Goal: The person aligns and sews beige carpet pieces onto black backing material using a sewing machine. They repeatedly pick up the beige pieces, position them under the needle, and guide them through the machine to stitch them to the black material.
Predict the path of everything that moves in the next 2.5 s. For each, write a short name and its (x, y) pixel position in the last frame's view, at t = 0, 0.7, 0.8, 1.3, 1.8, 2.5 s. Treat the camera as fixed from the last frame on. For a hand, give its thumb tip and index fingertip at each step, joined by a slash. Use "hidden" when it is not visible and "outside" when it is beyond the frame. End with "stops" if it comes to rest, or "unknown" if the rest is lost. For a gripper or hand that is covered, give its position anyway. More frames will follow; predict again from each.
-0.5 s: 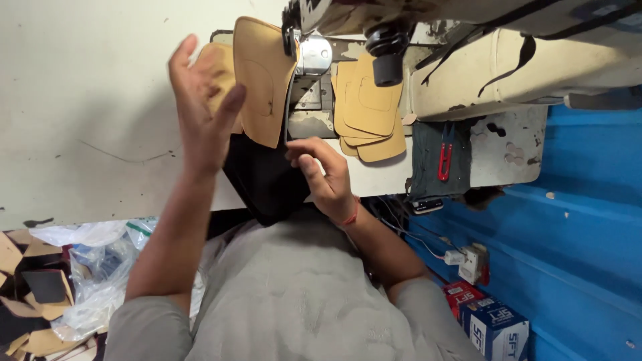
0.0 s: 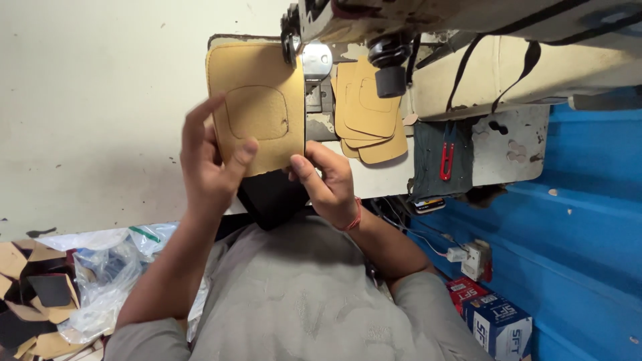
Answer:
beige carpet piece with black backing: (256, 108) (250, 59) (247, 48) (239, 29) (243, 0) (262, 3)
left hand: (253, 142)/(219, 97) (255, 96)/(218, 59) (253, 86)/(216, 49) (245, 50)/outside outside outside
right hand: (298, 158)/(290, 165) (306, 105)/(296, 124) (320, 110)/(307, 109) (515, 108)/(558, 99) (538, 96)/(577, 82) (537, 96)/(587, 83)

